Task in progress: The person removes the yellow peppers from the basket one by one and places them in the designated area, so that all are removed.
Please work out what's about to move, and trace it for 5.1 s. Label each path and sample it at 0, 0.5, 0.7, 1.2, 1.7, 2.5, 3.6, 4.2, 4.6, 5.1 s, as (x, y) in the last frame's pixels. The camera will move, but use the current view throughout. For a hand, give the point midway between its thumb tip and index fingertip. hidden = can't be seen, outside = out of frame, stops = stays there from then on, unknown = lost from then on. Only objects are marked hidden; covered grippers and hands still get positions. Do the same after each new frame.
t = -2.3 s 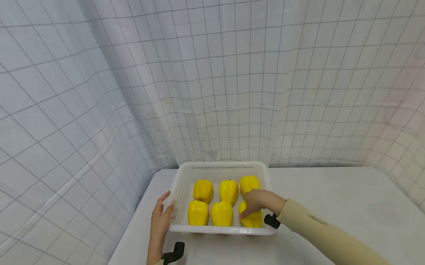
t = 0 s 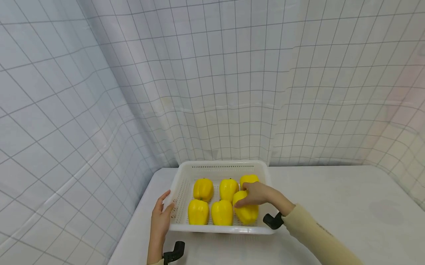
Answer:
yellow bell pepper: (246, 208) (248, 202) (250, 200) (251, 196) (253, 186) (277, 174) (291, 182) stops
right hand: (231, 199) (233, 195) (234, 193) (239, 188) (244, 178) (266, 165) (281, 173) stops

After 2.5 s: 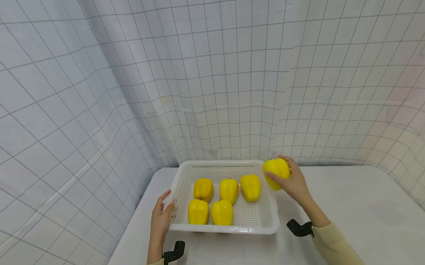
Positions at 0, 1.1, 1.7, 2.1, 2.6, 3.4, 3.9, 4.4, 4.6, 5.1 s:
yellow bell pepper: (277, 174) (291, 183) stops
right hand: (266, 165) (282, 173) (280, 175) (281, 174) (282, 174) (285, 169) (270, 163) (253, 166) (247, 168) (238, 172)

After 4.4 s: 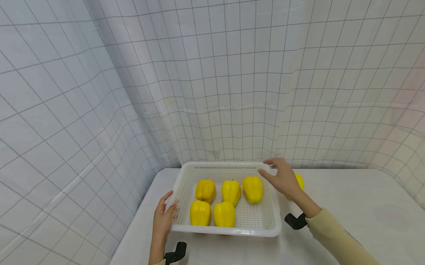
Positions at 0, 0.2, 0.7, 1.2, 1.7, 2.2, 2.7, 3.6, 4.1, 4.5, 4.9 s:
yellow bell pepper: (252, 189) (252, 189) (252, 189) (252, 189) (251, 189) (249, 189) (249, 191) (248, 190) (247, 184) (246, 180) (248, 178)
right hand: (255, 167) (250, 169) (240, 173) (239, 177) (240, 177) (238, 182) (239, 184) (238, 180) (236, 177) (236, 173) (239, 170)

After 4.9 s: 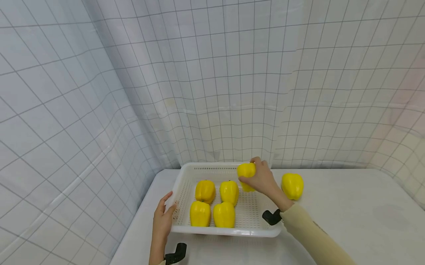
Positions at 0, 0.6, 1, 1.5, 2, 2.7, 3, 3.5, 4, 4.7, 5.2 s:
yellow bell pepper: (248, 177) (254, 173) (261, 170) (277, 169) (302, 167) (318, 173) (319, 177) (317, 183) stops
right hand: (239, 170) (245, 167) (251, 163) (268, 161) (293, 160) (310, 165) (311, 169) (310, 175) (310, 177) (312, 177) (315, 178)

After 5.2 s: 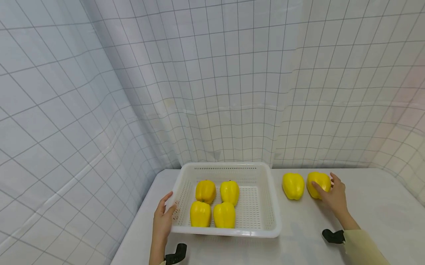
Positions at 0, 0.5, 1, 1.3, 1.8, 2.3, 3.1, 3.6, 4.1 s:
right hand: (316, 178) (315, 172) (292, 169) (271, 172) (233, 186) (218, 203) (215, 209) stops

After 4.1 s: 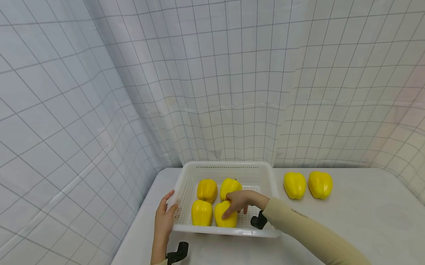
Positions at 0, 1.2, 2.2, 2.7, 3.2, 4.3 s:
yellow bell pepper: (226, 214) (225, 212) (228, 196) (233, 188) (244, 182) (301, 170)
right hand: (216, 208) (216, 202) (219, 187) (226, 181) (237, 174) (296, 160)

